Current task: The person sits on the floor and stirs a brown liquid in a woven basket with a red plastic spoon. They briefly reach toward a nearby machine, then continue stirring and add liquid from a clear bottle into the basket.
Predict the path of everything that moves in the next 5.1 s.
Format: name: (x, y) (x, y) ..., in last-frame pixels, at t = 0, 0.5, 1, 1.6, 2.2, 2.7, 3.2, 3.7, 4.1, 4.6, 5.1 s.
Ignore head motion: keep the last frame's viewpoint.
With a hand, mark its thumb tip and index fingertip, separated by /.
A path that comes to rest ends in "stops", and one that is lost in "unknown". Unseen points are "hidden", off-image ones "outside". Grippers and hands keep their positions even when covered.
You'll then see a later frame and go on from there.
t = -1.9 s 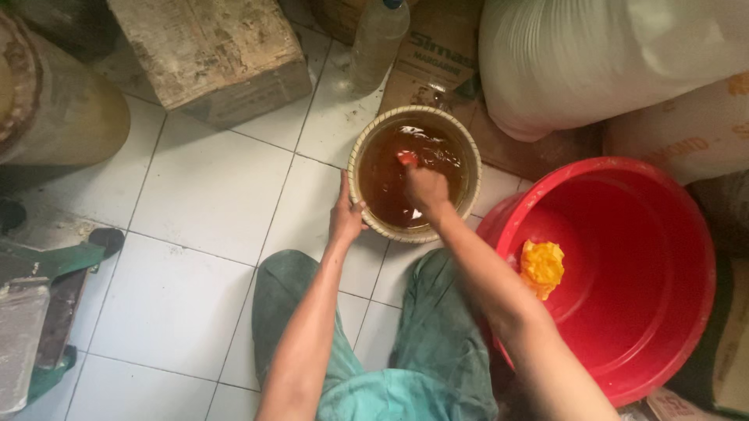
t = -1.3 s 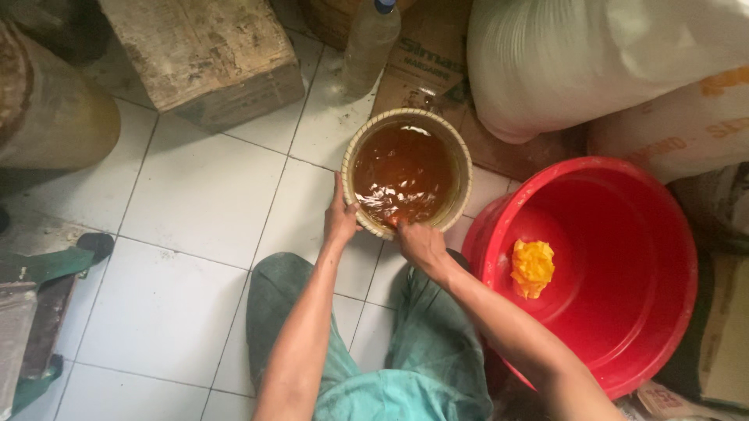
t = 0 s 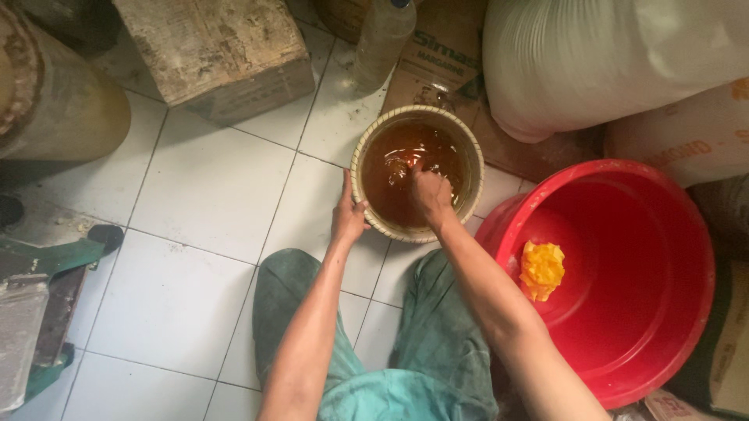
red plastic spoon: (414, 170) (407, 207) (436, 177) (387, 207) (431, 167) (392, 210) (423, 162) (402, 219) (432, 170) (391, 212) (427, 163)
right hand: (416, 179)/(416, 173) (406, 225)/(414, 219) (440, 193)/(437, 181) (392, 222)/(399, 217) (434, 183)/(428, 164) (399, 225)/(396, 214) (425, 178)/(424, 169) (405, 233)/(412, 232) (435, 185)/(434, 171) (395, 230)/(402, 224) (426, 186)/(429, 170)

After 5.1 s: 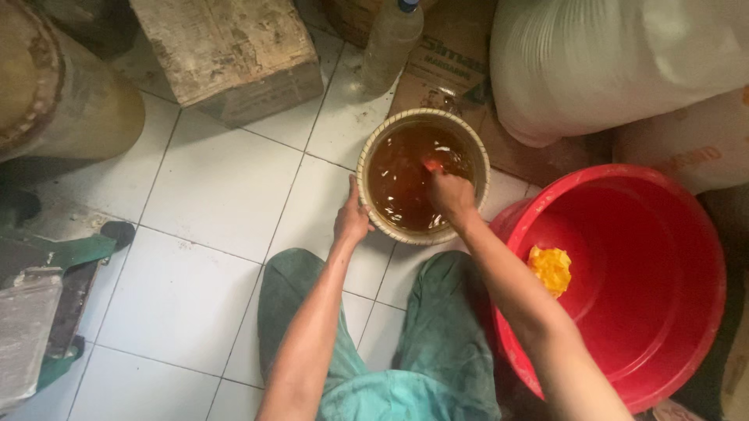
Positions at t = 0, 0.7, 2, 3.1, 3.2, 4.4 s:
red plastic spoon: (433, 166) (442, 210) (421, 160) (399, 171) (390, 193) (417, 222)
right hand: (432, 188)/(435, 172) (442, 228)/(449, 215) (425, 179)/(429, 162) (399, 185)/(400, 175) (391, 214)/(396, 205) (423, 235)/(427, 230)

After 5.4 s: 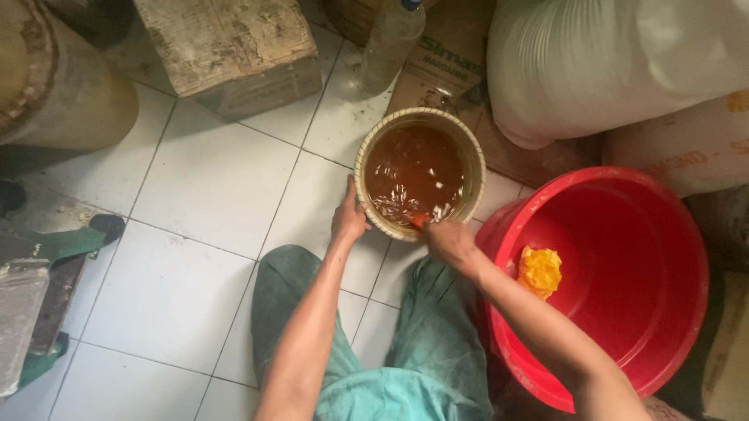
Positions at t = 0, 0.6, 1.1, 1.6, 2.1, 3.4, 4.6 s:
red plastic spoon: (419, 220) (395, 171) (438, 204) (386, 180) (443, 187) (394, 168) (399, 215)
right hand: (425, 233)/(431, 228) (398, 193)/(399, 184) (443, 218)/(442, 203) (388, 200)/(392, 195) (450, 204)/(450, 192) (395, 191)/(398, 186) (403, 233)/(408, 231)

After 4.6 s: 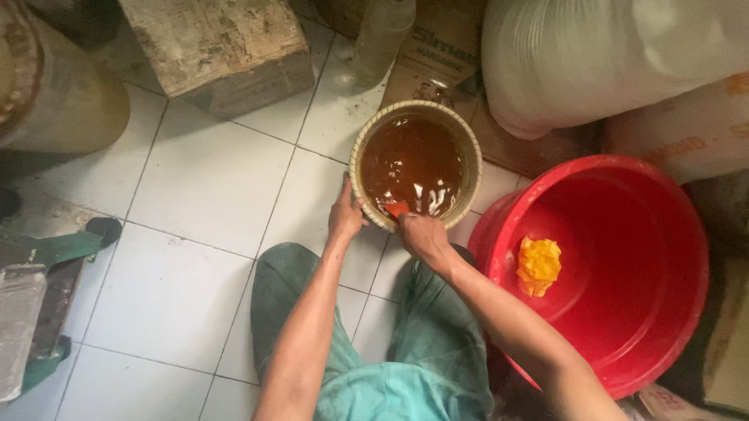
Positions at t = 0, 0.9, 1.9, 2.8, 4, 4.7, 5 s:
red plastic spoon: (397, 209) (408, 181) (411, 157) (427, 162) (416, 159) (426, 197) (422, 159)
left hand: (362, 200)/(345, 170) (362, 201)/(346, 173) (362, 201)/(347, 173) (362, 201)/(347, 173) (308, 264)/(267, 238) (307, 239)/(287, 234) (311, 241)/(294, 240)
right hand: (401, 228)/(406, 225) (416, 206)/(416, 196) (411, 173)/(415, 168) (430, 180)/(429, 162) (416, 173)/(414, 166) (425, 201)/(418, 194) (423, 173)/(422, 169)

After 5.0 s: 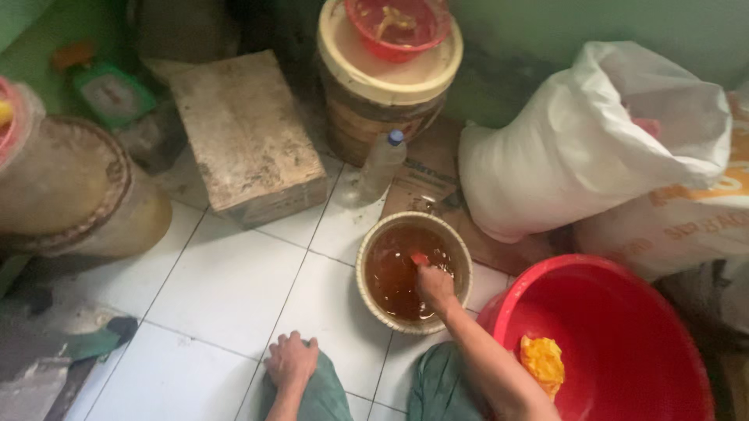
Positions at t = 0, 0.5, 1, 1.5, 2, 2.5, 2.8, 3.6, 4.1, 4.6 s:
red plastic spoon: (419, 260) (399, 304) (431, 262) (408, 302) (432, 257) (422, 304) (450, 275) (453, 283) (403, 256) (448, 284)
left hand: (314, 341)/(296, 341) (319, 333)/(306, 325) (386, 299)/(357, 272) (391, 300)/(366, 263) (393, 303)/(366, 266) (394, 294)/(370, 261) (362, 323)/(348, 298) outside outside outside
right hand: (421, 273)/(419, 269) (407, 317)/(411, 311) (431, 276)/(435, 266) (407, 312)/(415, 304) (433, 270)/(434, 263) (419, 304)/(426, 298) (432, 281)/(439, 272) (419, 277)/(424, 270) (400, 266)/(411, 262) (428, 282)/(438, 279)

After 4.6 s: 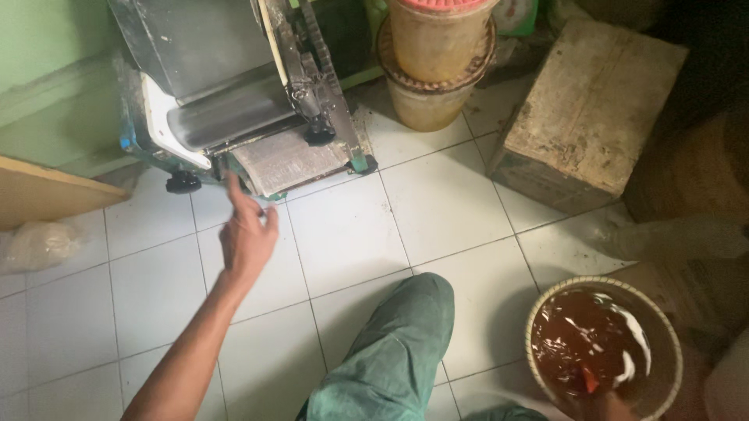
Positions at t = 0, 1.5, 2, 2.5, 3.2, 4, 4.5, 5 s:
red plastic spoon: (590, 380) (574, 320) (595, 377) (552, 324) (595, 342) (616, 372) (526, 319) (581, 348)
left hand: (270, 209)/(226, 176) (278, 162)/(209, 156) (266, 161)/(219, 142) (267, 167)/(232, 142) (398, 316)/(398, 287) (198, 336)/(181, 327) (496, 286)/(505, 271) (503, 296)/(522, 267)
right hand: (574, 357)/(582, 365) (562, 328)/(572, 327) (573, 353)/(585, 361) (551, 333)/(558, 332) (581, 347)/(590, 361) (610, 384)/(616, 390) (519, 339)/(523, 341) (569, 361)/(573, 355)

